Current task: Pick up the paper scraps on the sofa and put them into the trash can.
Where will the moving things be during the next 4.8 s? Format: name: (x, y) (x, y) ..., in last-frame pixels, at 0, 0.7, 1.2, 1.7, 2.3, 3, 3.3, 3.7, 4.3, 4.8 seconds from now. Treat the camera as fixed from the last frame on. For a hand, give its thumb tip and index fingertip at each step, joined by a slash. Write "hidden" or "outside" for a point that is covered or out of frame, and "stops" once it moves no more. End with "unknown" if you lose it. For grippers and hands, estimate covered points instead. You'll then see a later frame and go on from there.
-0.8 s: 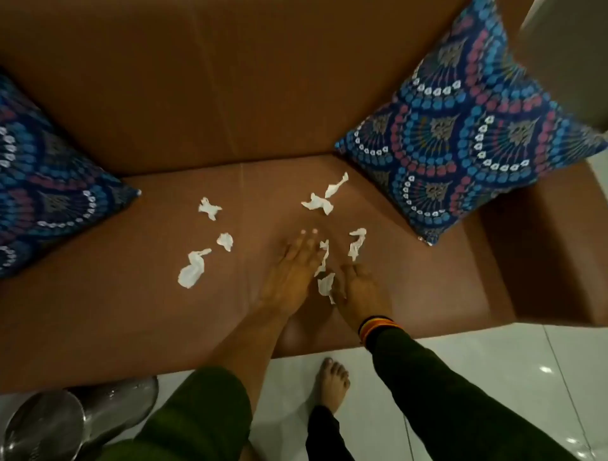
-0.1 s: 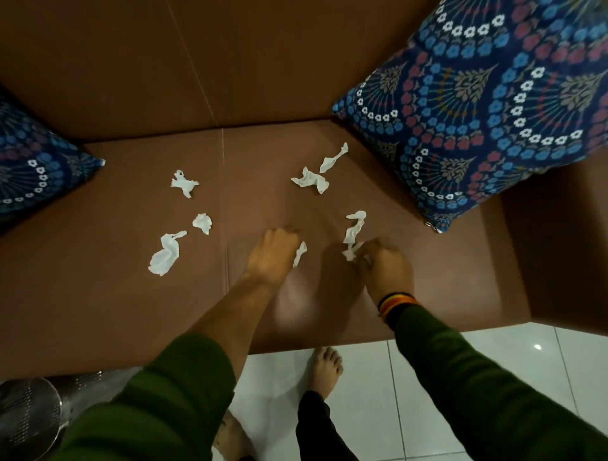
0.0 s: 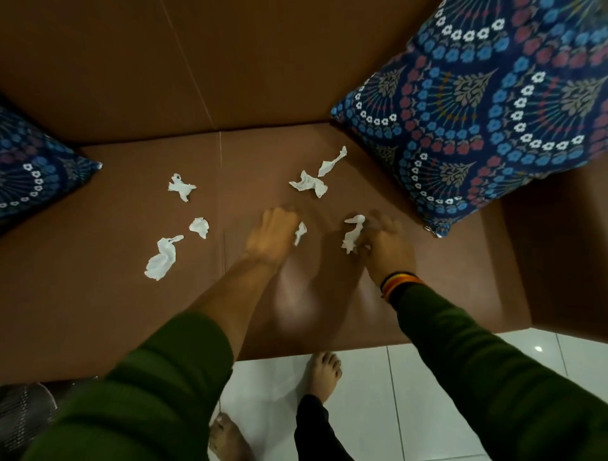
twisted white paper scrap: (352, 234) (323, 273) (68, 386) (12, 421) hidden hidden hidden hidden hidden hidden
winged white paper scrap: (309, 184) (270, 255) (24, 439) hidden hidden hidden hidden hidden hidden hidden
large white paper scrap: (162, 259) (162, 259) (162, 259) (162, 259) (162, 259) (177, 247) (176, 208) hidden hidden hidden
star-shaped white paper scrap: (181, 187) (181, 187) (181, 187) (181, 187) (181, 187) (181, 187) (181, 187) (164, 192) outside outside
long white paper scrap: (331, 163) (331, 163) (331, 163) (331, 163) (331, 163) (331, 163) (331, 163) (329, 168) (51, 345) outside
left hand: (280, 242)/(295, 241) (262, 262)/(270, 265) (4, 457)/(25, 435) outside outside (164, 270)/(178, 244) (153, 228)/(175, 192) (180, 200)/(183, 201) outside/(2, 381) outside
right hand: (362, 248)/(361, 241) (327, 276)/(319, 257) (77, 389)/(75, 388) (11, 431)/(5, 418) (2, 395)/outside (211, 244)/(208, 241) (273, 201)/(260, 187) (328, 178)/(324, 178) (45, 353)/(55, 353) outside

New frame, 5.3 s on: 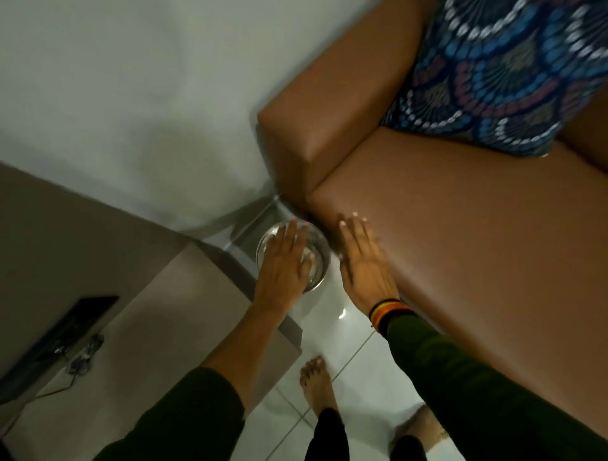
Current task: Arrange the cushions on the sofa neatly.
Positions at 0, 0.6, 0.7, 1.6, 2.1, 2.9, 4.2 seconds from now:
blue patterned cushion: (503, 71) (566, 12) (558, 17) outside outside outside outside
left hand: (310, 254)/(302, 223) (489, 55)/(454, 40) (497, 37)/(459, 23) outside/(595, 80) outside/(575, 74) outside outside
right hand: (346, 256)/(348, 221) (576, 83)/(606, 83) (594, 64)/outside outside outside outside outside

